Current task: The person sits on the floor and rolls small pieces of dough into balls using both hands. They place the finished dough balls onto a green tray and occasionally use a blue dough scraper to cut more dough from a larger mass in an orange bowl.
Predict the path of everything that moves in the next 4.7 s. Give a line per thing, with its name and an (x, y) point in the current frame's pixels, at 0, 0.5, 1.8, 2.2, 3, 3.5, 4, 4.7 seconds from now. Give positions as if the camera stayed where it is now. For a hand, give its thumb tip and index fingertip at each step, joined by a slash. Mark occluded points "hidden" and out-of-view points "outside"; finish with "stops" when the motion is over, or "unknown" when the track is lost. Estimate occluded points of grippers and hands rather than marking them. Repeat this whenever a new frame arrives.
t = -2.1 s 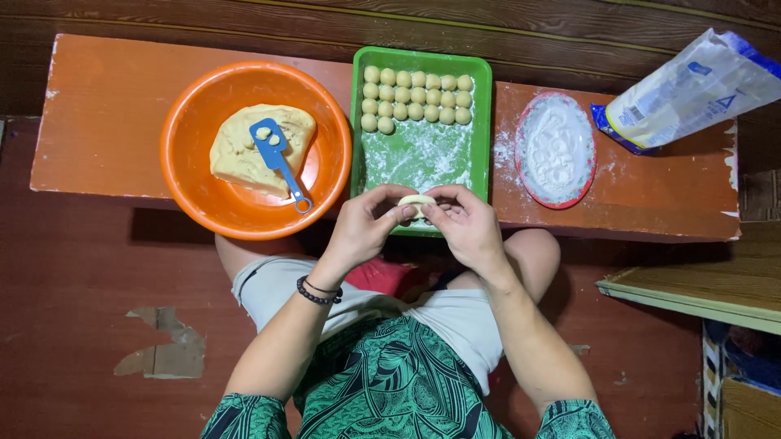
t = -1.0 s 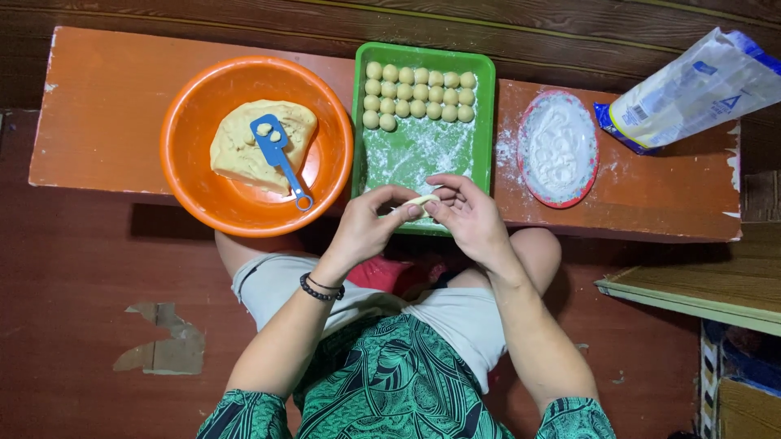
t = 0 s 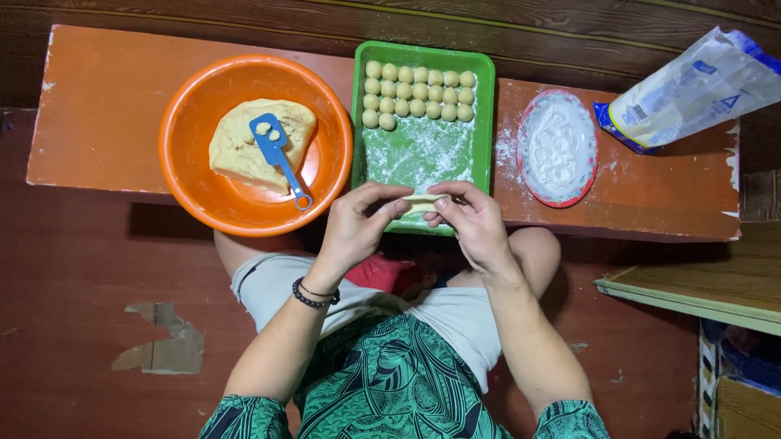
small piece of pale dough: (422, 201) (424, 211) (441, 201) (440, 196) (421, 201) (427, 202) (431, 197) (432, 197)
left hand: (407, 202)/(411, 189) (421, 214)/(427, 201) (427, 227)/(432, 220) (425, 226)/(432, 220) (415, 215)/(420, 212) (422, 219)/(424, 210) (424, 219)/(426, 212) (427, 231)/(429, 226)
right hand: (438, 200)/(432, 186) (426, 213)/(423, 191) (457, 173)/(437, 177) (445, 171)/(435, 166) (419, 211)/(416, 189) (427, 186)/(420, 181) (441, 168)/(426, 171) (443, 162)/(427, 166)

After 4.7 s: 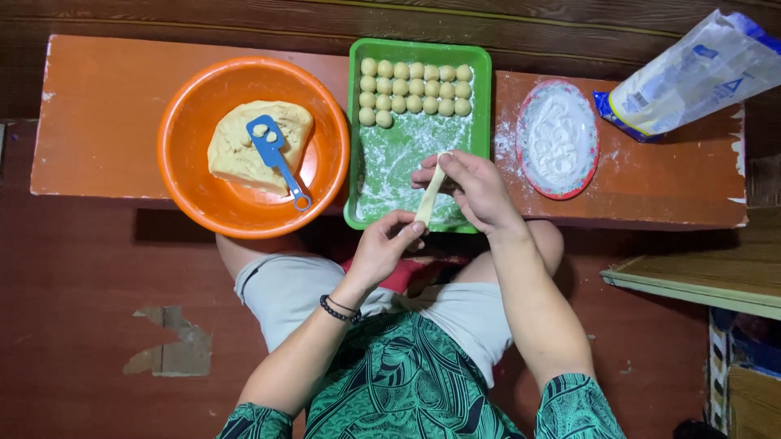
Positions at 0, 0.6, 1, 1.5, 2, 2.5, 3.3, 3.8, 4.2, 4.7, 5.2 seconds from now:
small piece of pale dough: (430, 195) (411, 211) (415, 205) (420, 202) (423, 199) (427, 195) (416, 202) (405, 200) (410, 206) (417, 199) (422, 200)
left hand: (425, 229)/(427, 223) (404, 209)/(418, 215) (418, 220)/(420, 213) (416, 221)/(419, 217) (420, 225)/(419, 221) (422, 227)/(424, 221) (413, 218)/(423, 217) (409, 214)/(411, 206) (409, 220)/(415, 215) (420, 221)/(422, 220) (423, 225)/(427, 222)
right hand: (439, 159)/(423, 164) (410, 219)/(401, 197) (428, 194)/(415, 181) (412, 210)/(411, 190) (421, 187)/(410, 186) (436, 164)/(424, 168) (416, 183)/(419, 170) (431, 184)/(420, 173) (403, 209)/(404, 188) (408, 207)/(411, 186) (413, 190)/(415, 176)

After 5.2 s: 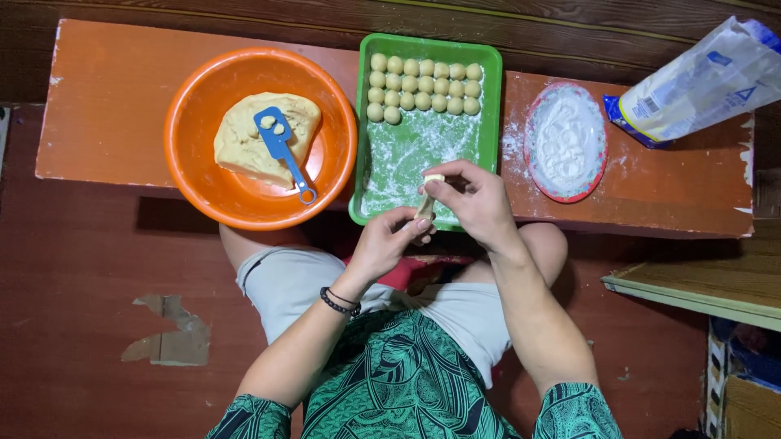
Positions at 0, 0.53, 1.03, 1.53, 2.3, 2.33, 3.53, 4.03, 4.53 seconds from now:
small piece of pale dough: (430, 195) (426, 193) (419, 207) (427, 214) (441, 214) (440, 210) (436, 157) (426, 186) (423, 188)
left hand: (429, 221)/(432, 218) (422, 215)/(431, 216) (424, 219)/(425, 207) (425, 225)/(424, 201) (429, 224)/(429, 209) (428, 225)/(428, 207) (433, 184)/(427, 163) (423, 192)/(420, 162) (419, 190)/(417, 167)
right hand: (420, 184)/(423, 170) (423, 173)/(427, 159) (430, 207)/(425, 177) (425, 220)/(428, 203) (436, 221)/(438, 203) (441, 220)/(441, 201) (438, 174)/(448, 154) (432, 188)/(438, 172) (443, 192)/(443, 173)

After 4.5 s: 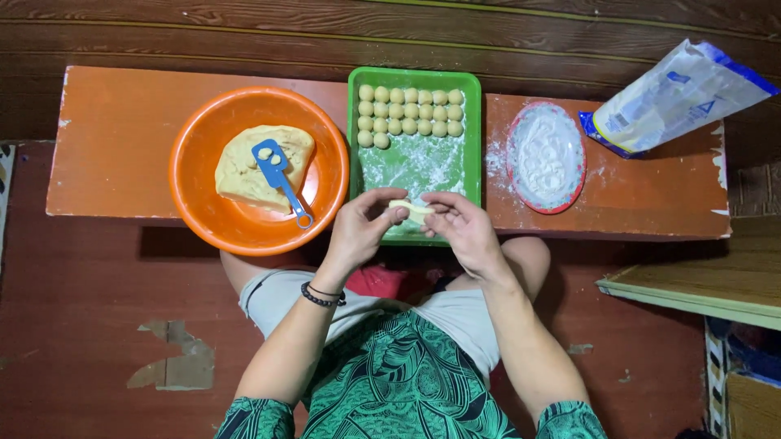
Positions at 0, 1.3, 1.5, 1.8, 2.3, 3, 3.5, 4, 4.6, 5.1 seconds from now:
small piece of pale dough: (411, 210) (410, 208) (412, 211) (417, 206) (418, 204) (424, 190) (413, 208) (417, 205) (415, 184) (407, 199)
left hand: (407, 212)/(405, 192) (411, 215)/(403, 185) (415, 216)/(416, 200) (408, 214)/(407, 192) (398, 205)/(398, 187) (417, 227)/(418, 194) (417, 212)/(417, 194) (411, 214)/(409, 195) (405, 216)/(405, 182) (391, 190)/(396, 169)
right hand: (430, 213)/(430, 195) (419, 215)/(424, 188) (423, 218)/(423, 199) (433, 209)/(435, 189) (445, 201)/(441, 189) (428, 205)/(436, 182) (421, 215)/(424, 194) (436, 206)/(440, 186) (418, 212)/(439, 174) (413, 217)/(426, 185)

